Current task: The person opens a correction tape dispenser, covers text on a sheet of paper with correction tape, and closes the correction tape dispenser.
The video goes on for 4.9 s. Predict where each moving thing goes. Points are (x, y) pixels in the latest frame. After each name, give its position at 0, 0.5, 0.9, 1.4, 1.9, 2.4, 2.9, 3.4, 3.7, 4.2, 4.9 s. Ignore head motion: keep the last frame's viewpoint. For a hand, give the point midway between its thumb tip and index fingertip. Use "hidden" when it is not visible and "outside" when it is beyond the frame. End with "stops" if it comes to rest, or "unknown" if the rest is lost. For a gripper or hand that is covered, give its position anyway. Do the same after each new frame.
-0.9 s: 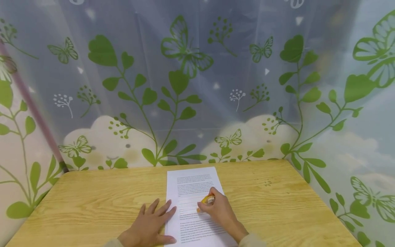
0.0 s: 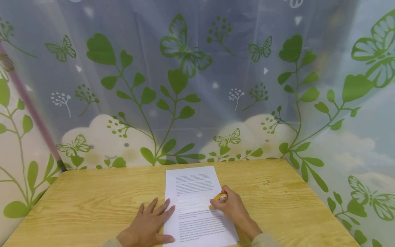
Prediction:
orange correction tape dispenser: (219, 199) (226, 197) (228, 198) (230, 197) (235, 196) (205, 201) (191, 204) (189, 205) (192, 203) (201, 203) (218, 201)
right hand: (215, 196) (220, 195) (222, 195) (224, 194) (229, 185) (201, 192) (186, 197) (185, 199) (188, 199) (197, 198) (212, 196)

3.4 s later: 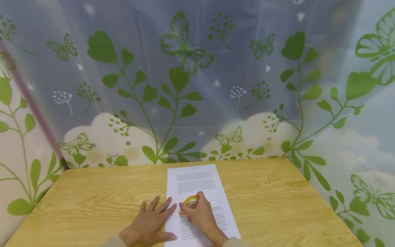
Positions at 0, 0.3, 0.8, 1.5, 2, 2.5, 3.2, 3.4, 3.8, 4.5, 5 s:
orange correction tape dispenser: (191, 203) (194, 201) (203, 201) (219, 199) (226, 199) (233, 197) (238, 195) (229, 195) (200, 202) (191, 204) (198, 203)
right hand: (186, 197) (189, 197) (198, 196) (214, 195) (220, 193) (226, 192) (236, 184) (224, 186) (196, 195) (187, 200) (193, 199)

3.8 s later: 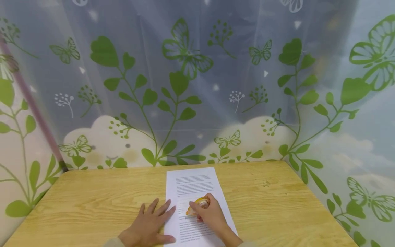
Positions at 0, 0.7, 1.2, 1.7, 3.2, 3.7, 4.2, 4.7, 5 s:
orange correction tape dispenser: (199, 204) (190, 207) (197, 206) (207, 204) (231, 201) (224, 199) (217, 200) (229, 199) (232, 200)
right hand: (195, 197) (186, 202) (192, 201) (203, 200) (225, 198) (218, 194) (212, 197) (223, 196) (225, 194)

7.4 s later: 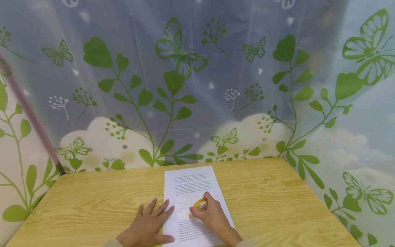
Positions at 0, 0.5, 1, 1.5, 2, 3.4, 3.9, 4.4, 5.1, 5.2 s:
orange correction tape dispenser: (199, 206) (205, 205) (209, 204) (213, 199) (212, 192) (201, 185) (200, 187) stops
right hand: (196, 202) (201, 202) (204, 201) (210, 192) (213, 183) (201, 179) (201, 181) (202, 182) (199, 184) (199, 184)

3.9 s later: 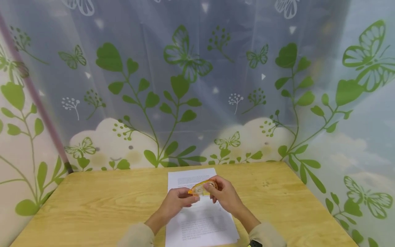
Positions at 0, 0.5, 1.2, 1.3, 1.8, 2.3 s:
orange correction tape dispenser: (203, 188) (203, 189) (203, 190) (202, 190) (200, 190) (210, 183)
left hand: (198, 192) (191, 194) (191, 191) (191, 191) (190, 189) (180, 184)

